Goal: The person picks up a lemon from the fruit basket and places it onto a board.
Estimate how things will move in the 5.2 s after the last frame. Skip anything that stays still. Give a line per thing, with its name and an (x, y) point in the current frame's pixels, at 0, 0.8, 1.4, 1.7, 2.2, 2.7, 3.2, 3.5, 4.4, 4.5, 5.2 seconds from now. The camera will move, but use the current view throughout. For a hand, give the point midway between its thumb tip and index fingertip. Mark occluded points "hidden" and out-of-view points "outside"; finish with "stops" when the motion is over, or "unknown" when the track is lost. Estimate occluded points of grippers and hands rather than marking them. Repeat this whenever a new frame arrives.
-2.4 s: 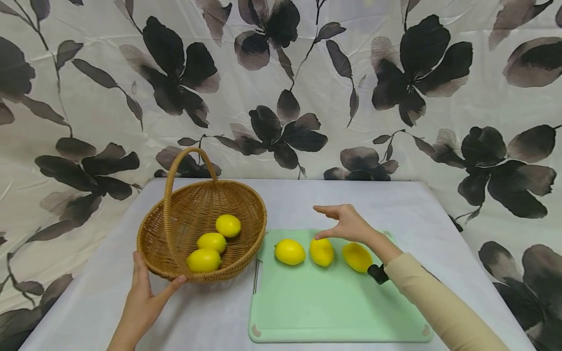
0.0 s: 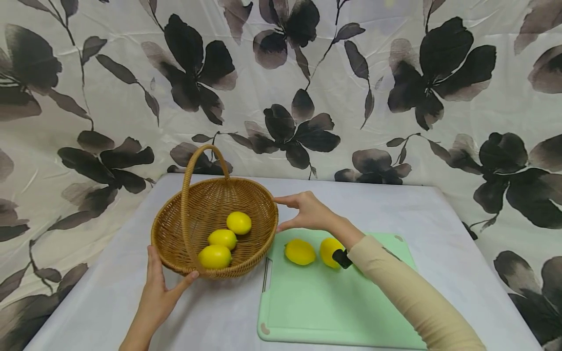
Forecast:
yellow lemon: (239, 222) (239, 222) (239, 222) (239, 222) (239, 222) (239, 222) (239, 222) (239, 222) (233, 220) (232, 217) (233, 208)
right hand: (267, 215) (236, 215) (223, 211) (219, 206) (211, 195) (205, 192) (217, 215) (220, 220) (223, 221) (221, 220) (220, 208)

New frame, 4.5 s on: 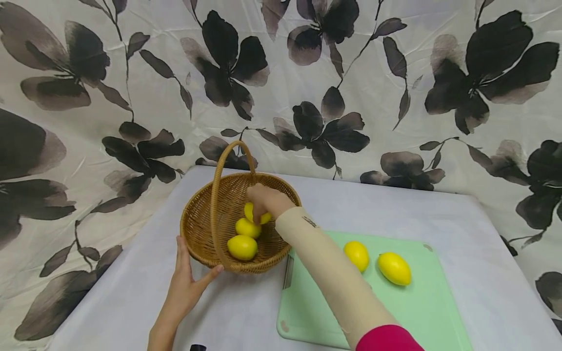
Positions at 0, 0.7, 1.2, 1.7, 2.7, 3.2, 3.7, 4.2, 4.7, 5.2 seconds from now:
yellow lemon: (257, 213) (262, 204) (272, 209) (293, 216) (339, 248) (348, 271) (348, 287) (355, 288) (336, 306) (336, 306)
right hand: (246, 215) (247, 203) (253, 209) (270, 215) (304, 249) (312, 270) (314, 286) (316, 287) (314, 290) (315, 269)

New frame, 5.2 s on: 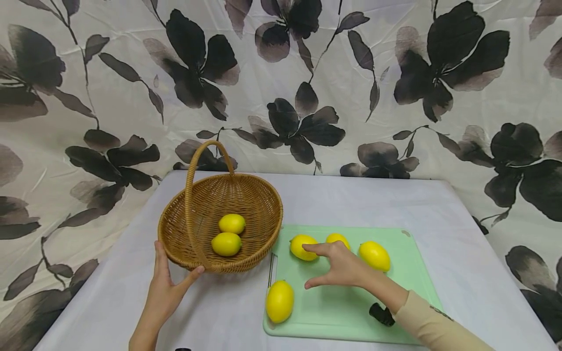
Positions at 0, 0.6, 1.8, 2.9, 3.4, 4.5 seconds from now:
right hand: (295, 265) (296, 251) (263, 232) (220, 209) (211, 207) (200, 196)

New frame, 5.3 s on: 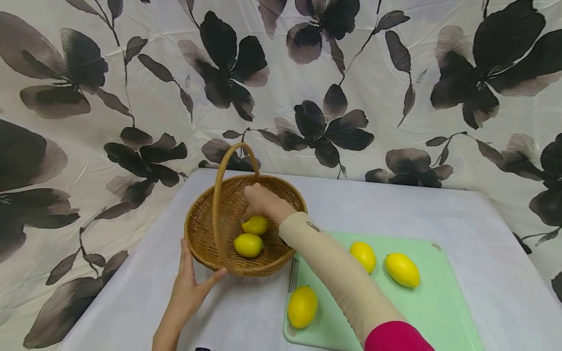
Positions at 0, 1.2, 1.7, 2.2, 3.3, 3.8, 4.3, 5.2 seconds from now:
yellow lemon: (255, 225) (244, 221) (251, 207) (253, 203) (284, 213) (292, 220) (301, 222) (326, 236)
right hand: (237, 213) (238, 225) (245, 212) (246, 207) (271, 213) (278, 218) (288, 221) (311, 235)

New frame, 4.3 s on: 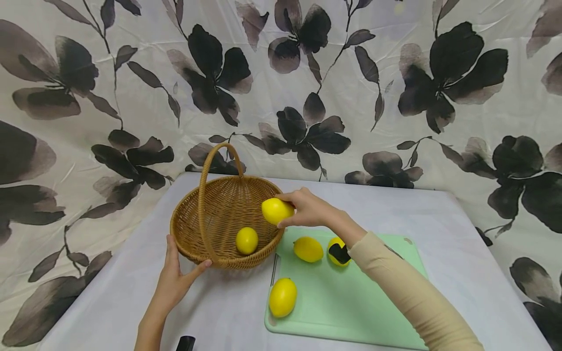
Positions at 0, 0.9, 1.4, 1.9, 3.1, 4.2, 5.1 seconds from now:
yellow lemon: (278, 212) (299, 224) (311, 234) (323, 253) (333, 291) stops
right hand: (267, 212) (287, 225) (300, 233) (313, 252) (322, 288) (317, 266) (300, 250)

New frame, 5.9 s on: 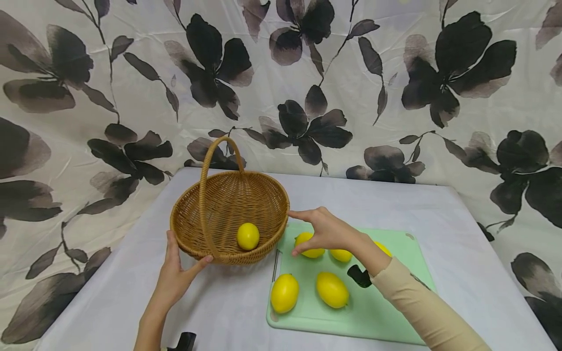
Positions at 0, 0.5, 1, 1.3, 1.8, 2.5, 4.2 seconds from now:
right hand: (281, 232) (271, 230) (260, 224) (251, 220) (243, 218) (228, 214) (232, 240)

